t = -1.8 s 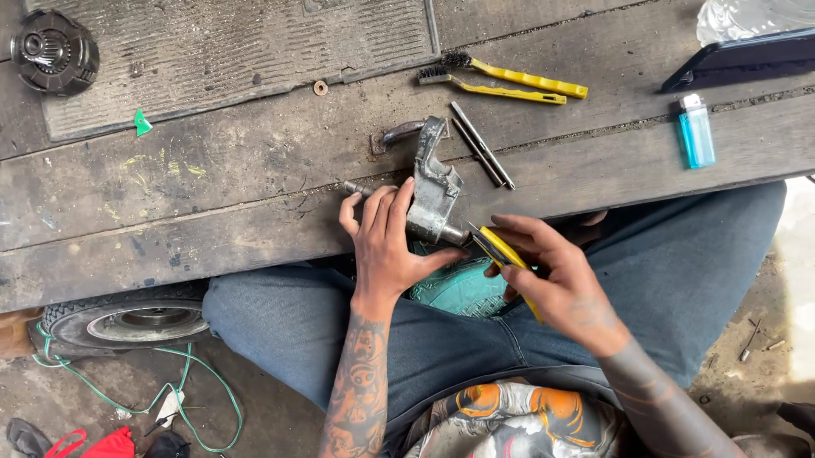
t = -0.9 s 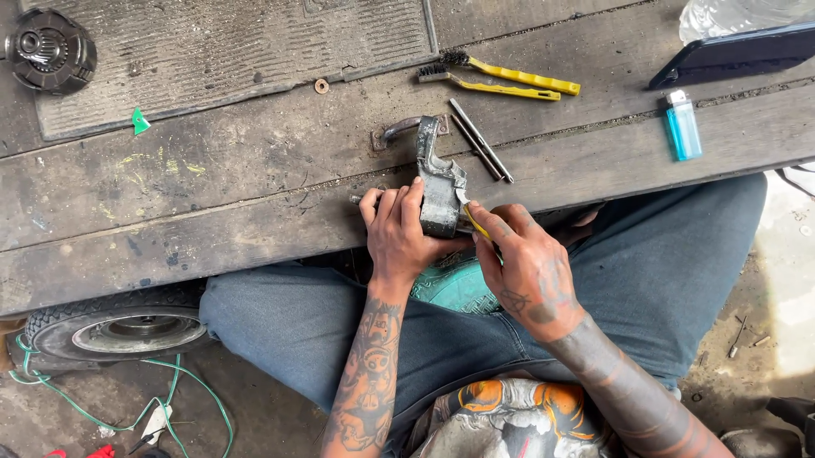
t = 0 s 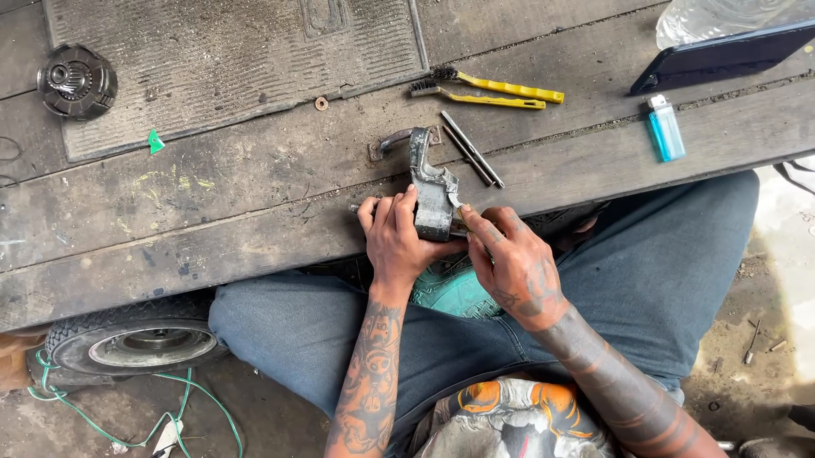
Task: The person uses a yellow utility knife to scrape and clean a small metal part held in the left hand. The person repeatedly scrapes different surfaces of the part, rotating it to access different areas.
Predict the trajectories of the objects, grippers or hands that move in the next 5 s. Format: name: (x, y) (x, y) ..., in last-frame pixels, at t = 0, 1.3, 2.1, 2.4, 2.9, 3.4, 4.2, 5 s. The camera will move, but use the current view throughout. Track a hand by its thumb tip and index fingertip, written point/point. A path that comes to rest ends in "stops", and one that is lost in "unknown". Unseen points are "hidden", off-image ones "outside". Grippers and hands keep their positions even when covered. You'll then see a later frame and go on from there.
yellow utility knife: (472, 230) (460, 221) (472, 225) (466, 223) (466, 223) (466, 221) (471, 227) (564, 209)
left hand: (473, 246)/(413, 190) (474, 236)/(413, 188) (468, 243)/(412, 186) (463, 227)/(412, 186) (461, 226)/(412, 187) (462, 226)/(412, 187) (470, 243)/(412, 188) (479, 244)/(417, 190)
right hand: (477, 233)/(463, 213) (465, 238)/(454, 214) (463, 239)/(455, 209) (457, 241)/(456, 210) (451, 238)/(456, 209) (453, 235)/(458, 206) (474, 243)/(460, 214) (568, 207)/(555, 188)

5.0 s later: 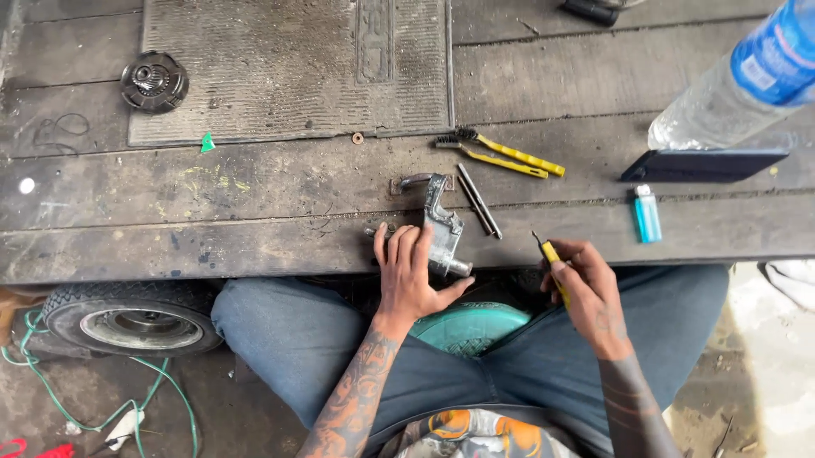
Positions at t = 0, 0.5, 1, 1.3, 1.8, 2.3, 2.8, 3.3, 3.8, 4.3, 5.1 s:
grey metal bracket with shaft: (441, 235) (448, 229) (447, 243) (443, 238) (464, 236) (463, 226) stops
yellow utility knife: (554, 265) (574, 281) (548, 300) (540, 308) (566, 298) (509, 248) (537, 252) (569, 257) (570, 263) (562, 268) (569, 261)
left hand: (475, 281)/(430, 225) (477, 279)/(468, 248) (439, 276)/(436, 234) (445, 269)/(420, 229) (450, 259)/(451, 216) (454, 253)/(446, 197) (456, 250)/(445, 195) (448, 227)/(448, 197) stops
right hand: (557, 264)/(549, 246) (577, 281)/(569, 260) (553, 278)/(539, 263) (544, 284)/(527, 270) (574, 276)/(562, 261) (498, 248)/(490, 235) (477, 235)/(480, 229) (475, 238)/(481, 235) (476, 236)/(479, 233) (470, 237)/(475, 234) (473, 233)/(468, 232)

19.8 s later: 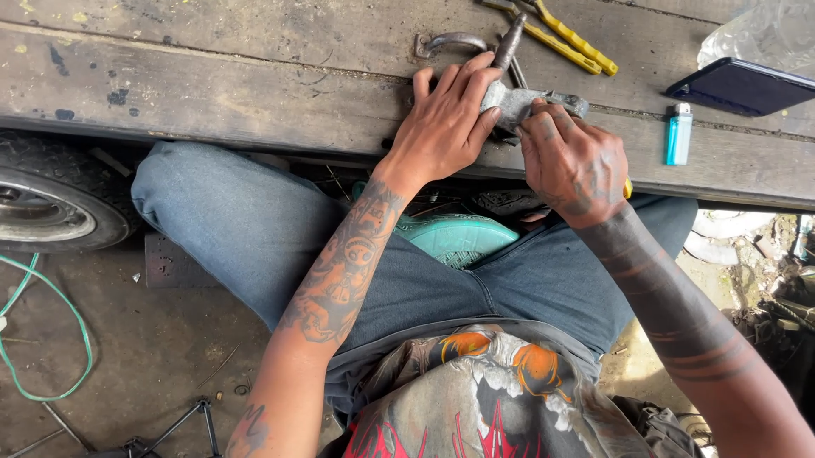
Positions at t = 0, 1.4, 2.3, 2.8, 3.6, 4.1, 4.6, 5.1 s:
grey metal bracket with shaft: (513, 103) (513, 103) (518, 106) (521, 108) (531, 116) (525, 112) stops
yellow utility knife: (628, 187) (631, 184) (576, 154) (536, 211) (564, 172) (564, 152) (568, 146) (566, 145)
left hand: (498, 109)/(499, 76) (499, 109)/(500, 76) (493, 111)/(504, 77) (518, 142)/(500, 94) (519, 170)/(528, 102) (519, 175)/(539, 118) (522, 169)/(554, 123) (519, 172)/(546, 124)
right hand: (523, 128)/(526, 125) (523, 126)/(527, 128) (561, 138)/(558, 134) (543, 175)/(547, 158) (553, 167)/(560, 139) (556, 146)/(563, 131) (555, 145)/(560, 124) (557, 142)/(562, 133)

